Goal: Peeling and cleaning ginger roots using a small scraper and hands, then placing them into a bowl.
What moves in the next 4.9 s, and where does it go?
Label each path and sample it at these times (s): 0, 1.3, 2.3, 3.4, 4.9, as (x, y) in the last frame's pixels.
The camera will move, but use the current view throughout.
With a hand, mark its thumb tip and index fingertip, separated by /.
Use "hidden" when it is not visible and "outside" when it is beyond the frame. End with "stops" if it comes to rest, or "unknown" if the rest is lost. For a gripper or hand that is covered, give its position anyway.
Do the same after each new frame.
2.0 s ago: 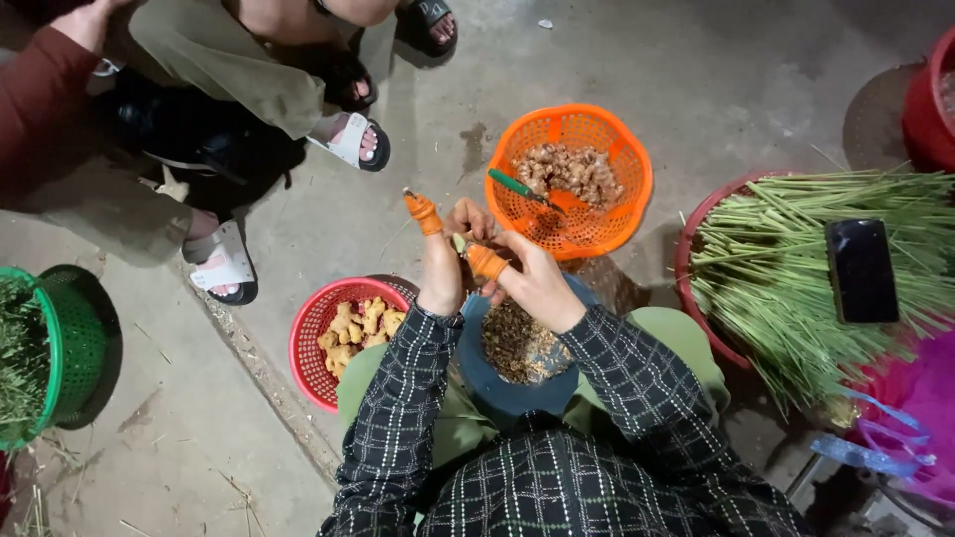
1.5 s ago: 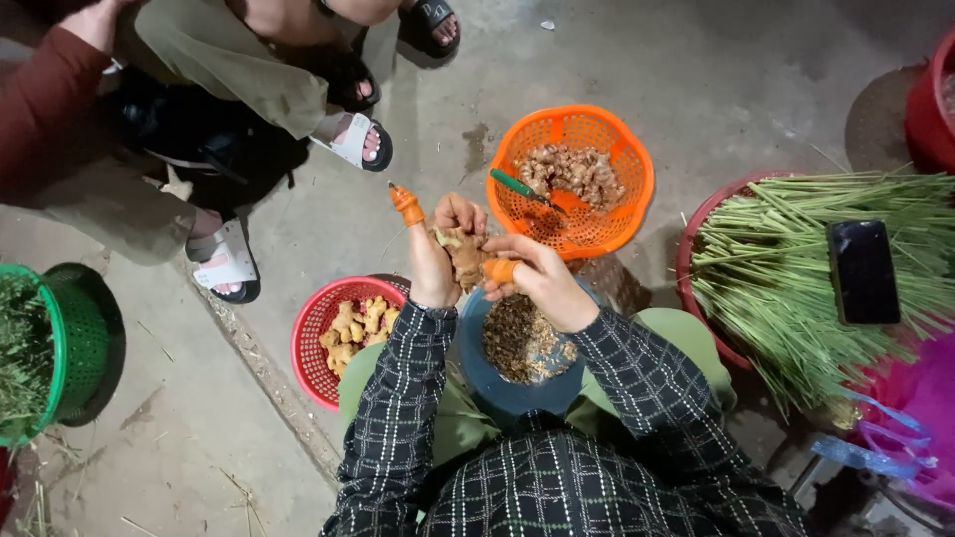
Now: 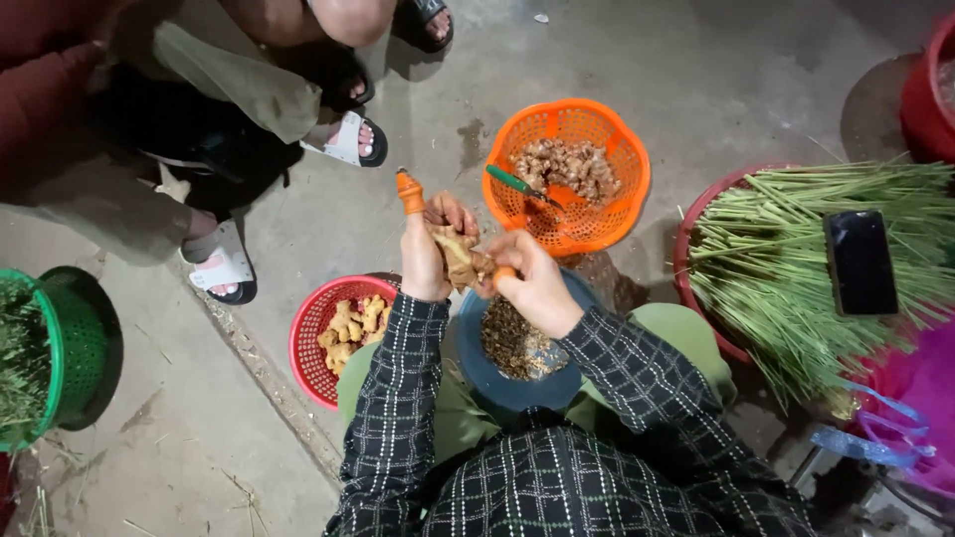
partly peeled ginger root: (458, 257) (507, 237) stops
left hand: (404, 190)/(456, 225) (491, 262)/(492, 235) (478, 250)/(485, 236) (497, 273)/(493, 239) (485, 278)/(488, 251)
right hand: (500, 279)/(487, 250) (525, 214)/(518, 206) (516, 226)/(504, 216) (524, 214)/(502, 208) (519, 223)/(502, 217)

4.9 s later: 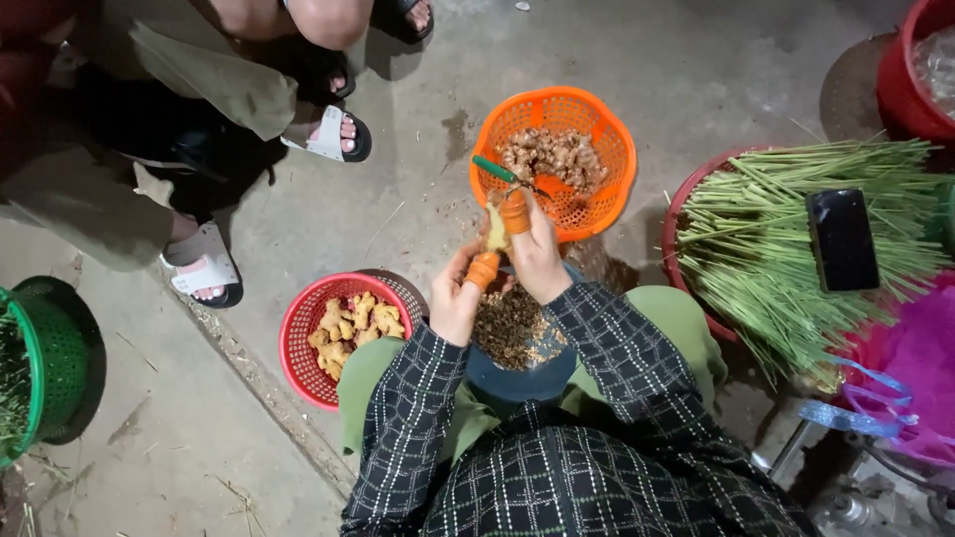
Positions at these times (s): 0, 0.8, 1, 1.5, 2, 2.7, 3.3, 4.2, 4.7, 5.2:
partly peeled ginger root: (497, 231) (505, 231) (503, 237) (496, 246) (497, 252) (493, 250) (488, 255) (471, 257) (432, 259) (425, 262)
left hand: (480, 267)/(481, 240) (497, 284)/(487, 244) (479, 258)/(476, 227) (485, 254)/(482, 220) (480, 258)/(482, 227) (480, 256)/(477, 226) (477, 257)/(478, 246) (437, 216)/(472, 229) (371, 212)/(432, 244) (375, 216)/(417, 250)
right hand: (512, 210)/(494, 205) (529, 201)/(503, 216) (515, 207)/(497, 222) (503, 209)/(489, 221) (504, 212)/(491, 219) (493, 213)/(484, 226) (493, 210)/(490, 229) (489, 213)/(480, 199) (476, 271)/(454, 242) (474, 282)/(452, 237)

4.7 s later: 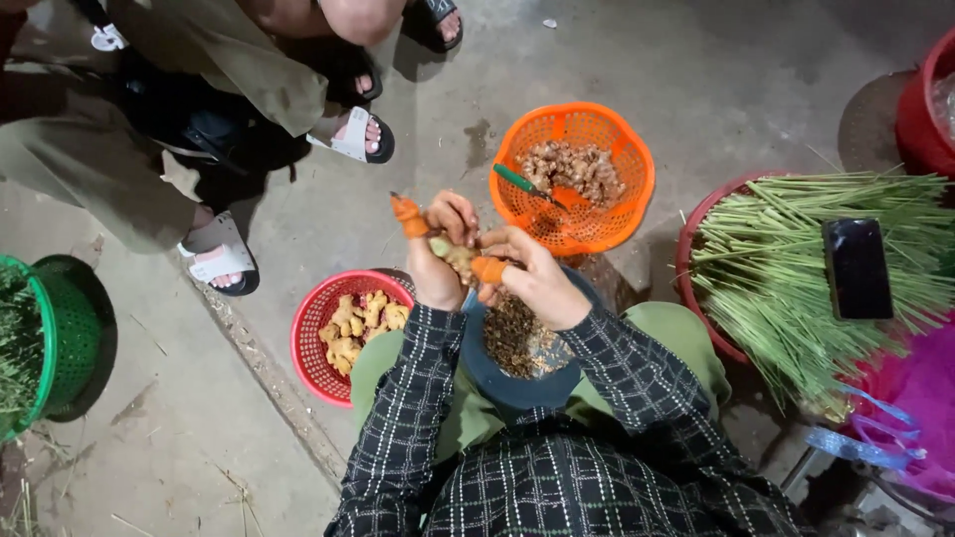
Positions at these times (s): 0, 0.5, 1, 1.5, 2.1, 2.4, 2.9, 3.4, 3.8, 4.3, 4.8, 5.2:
partly peeled ginger root: (455, 257) (448, 259) (441, 260) (442, 259) (441, 254) (447, 256) (441, 256) (482, 261) (490, 266) (493, 255) stops
left hand: (401, 206)/(456, 242) (403, 211)/(441, 248) (390, 216)/(428, 249) (394, 211)/(427, 248) (383, 216)/(427, 244) (394, 216)/(442, 245) (376, 217)/(427, 248) (450, 205)/(474, 220) (459, 228)/(460, 226) (479, 282)/(490, 262) (477, 288)/(488, 261) (483, 263)/(480, 242)
right hand: (496, 272)/(476, 242) (493, 283)/(475, 237) (490, 277)/(482, 243) (488, 270)/(493, 244) (501, 278)/(486, 248) (491, 281)/(478, 250) (492, 287)/(481, 254) (504, 227)/(496, 199) (500, 233)/(485, 239) (503, 227)/(493, 232) (506, 223)/(494, 237) (508, 217)/(493, 231)

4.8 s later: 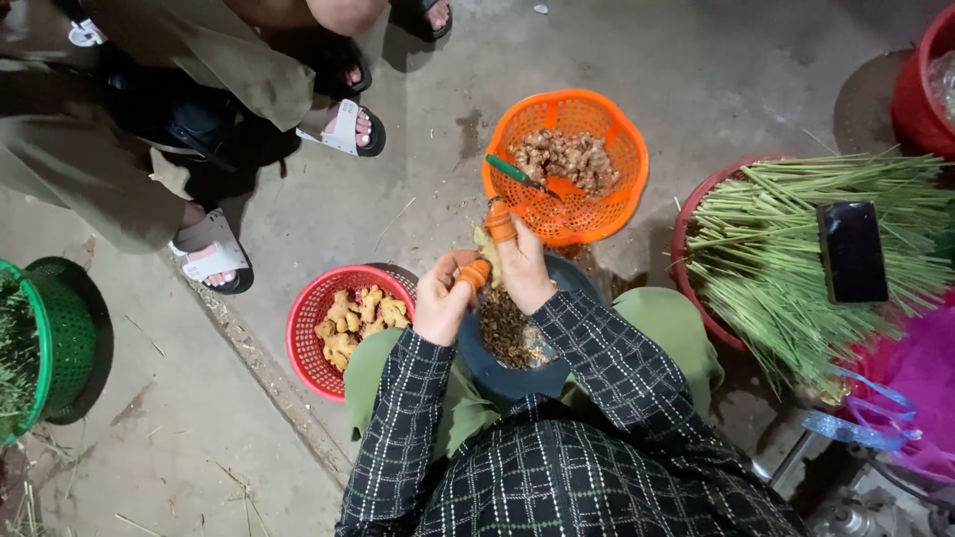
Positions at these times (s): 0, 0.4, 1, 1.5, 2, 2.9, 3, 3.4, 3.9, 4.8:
left hand: (471, 284)/(481, 257) (476, 259)/(472, 237) (482, 269)/(479, 241) (481, 280)/(483, 235) (483, 279)/(480, 253) (475, 282)/(487, 274) (477, 278)/(479, 257) (477, 292)/(483, 250) (478, 290)/(485, 262) (469, 275)/(467, 261)

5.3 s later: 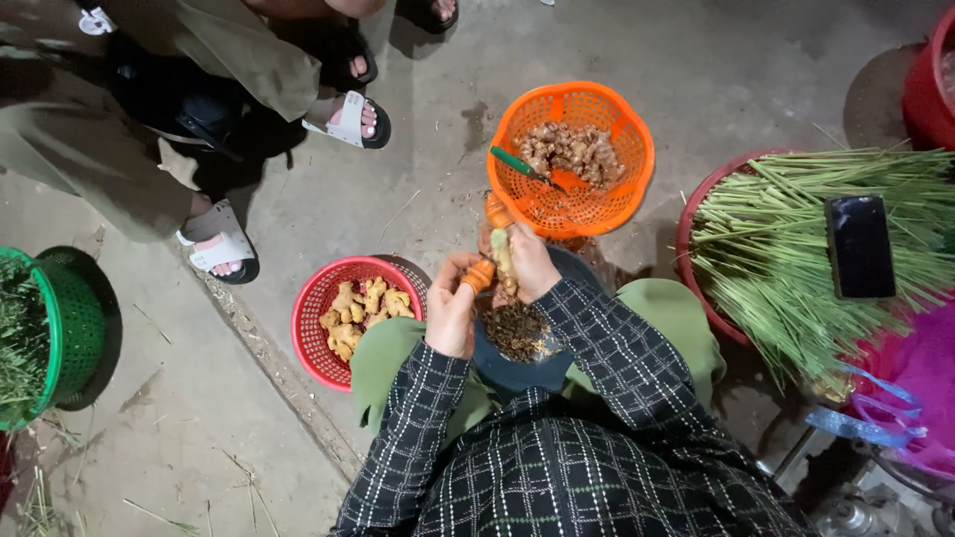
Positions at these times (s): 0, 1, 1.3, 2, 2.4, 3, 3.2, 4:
partly peeled ginger root: (503, 258) (462, 265) (459, 264) (439, 265) (457, 264) (462, 268) (480, 268) (476, 283)
left hand: (481, 269)/(483, 257) (448, 249)/(465, 230) (444, 244)/(461, 229) (400, 232)/(449, 223) (423, 231)/(472, 224) (435, 241)/(477, 246) (482, 247)/(493, 258) (455, 247)/(487, 274)
right hand: (508, 207)/(500, 201) (646, 480)/(631, 453) (715, 483)/(690, 443) (667, 285)/(565, 263) (646, 270)/(544, 259) (491, 318)/(492, 271) (472, 316)/(488, 265) (507, 315)/(488, 277)

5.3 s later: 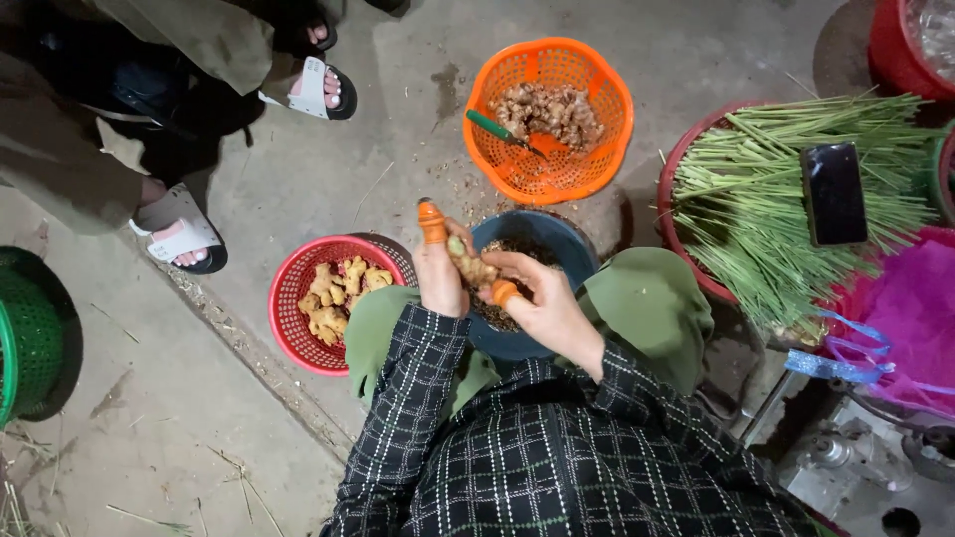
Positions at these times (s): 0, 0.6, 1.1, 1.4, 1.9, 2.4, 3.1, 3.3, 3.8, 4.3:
partly peeled ginger root: (472, 265) (475, 271) (470, 270) (470, 274) (456, 282) (458, 286) (441, 279) (454, 267) (480, 266) (484, 280)
left hand: (433, 215)/(470, 244) (448, 229)/(473, 256) (440, 232)/(473, 258) (430, 231)/(467, 258) (402, 233)/(447, 264) (427, 265)/(461, 271) (383, 233)/(429, 265) (412, 218)/(444, 251) (464, 232)/(478, 258) (464, 230)/(474, 257)
right hand: (505, 301)/(479, 259) (516, 288)/(486, 263) (504, 294)/(487, 255) (509, 301)/(483, 265) (511, 296)/(487, 275) (502, 312)/(482, 275) (495, 309)/(476, 276) (481, 302)/(480, 264) (498, 299)/(485, 260) (512, 293)/(489, 261)

